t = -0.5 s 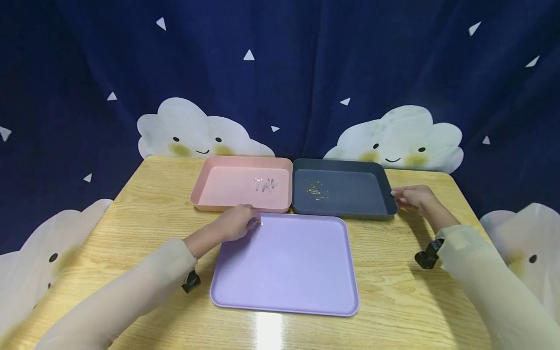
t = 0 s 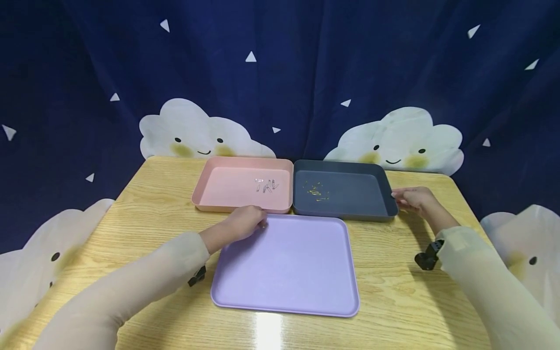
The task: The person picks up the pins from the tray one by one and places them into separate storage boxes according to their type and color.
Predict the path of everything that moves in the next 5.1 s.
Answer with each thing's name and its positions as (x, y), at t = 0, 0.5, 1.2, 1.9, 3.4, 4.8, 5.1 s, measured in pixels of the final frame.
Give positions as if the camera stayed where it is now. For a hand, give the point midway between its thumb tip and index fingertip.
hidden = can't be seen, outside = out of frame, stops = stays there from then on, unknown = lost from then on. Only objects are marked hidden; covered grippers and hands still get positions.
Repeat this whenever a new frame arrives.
small gold pin: hidden hidden (279, 230) (292, 218) hidden hidden hidden
left hand: (264, 227) (263, 230) (279, 230) (294, 218) unknown

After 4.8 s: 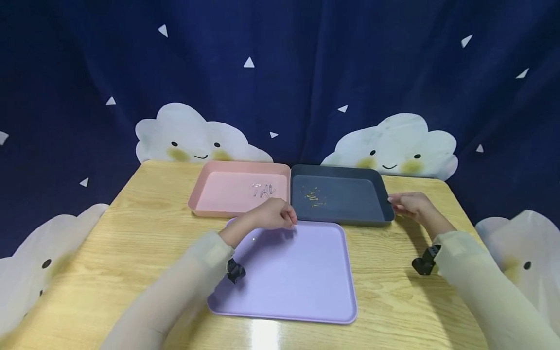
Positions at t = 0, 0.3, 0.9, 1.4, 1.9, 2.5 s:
small metal pin: (254, 239) (255, 240) (257, 242) (259, 244) (269, 242) (282, 226)
left hand: (295, 226) (282, 236) (263, 242) (261, 244) (269, 241) (282, 230)

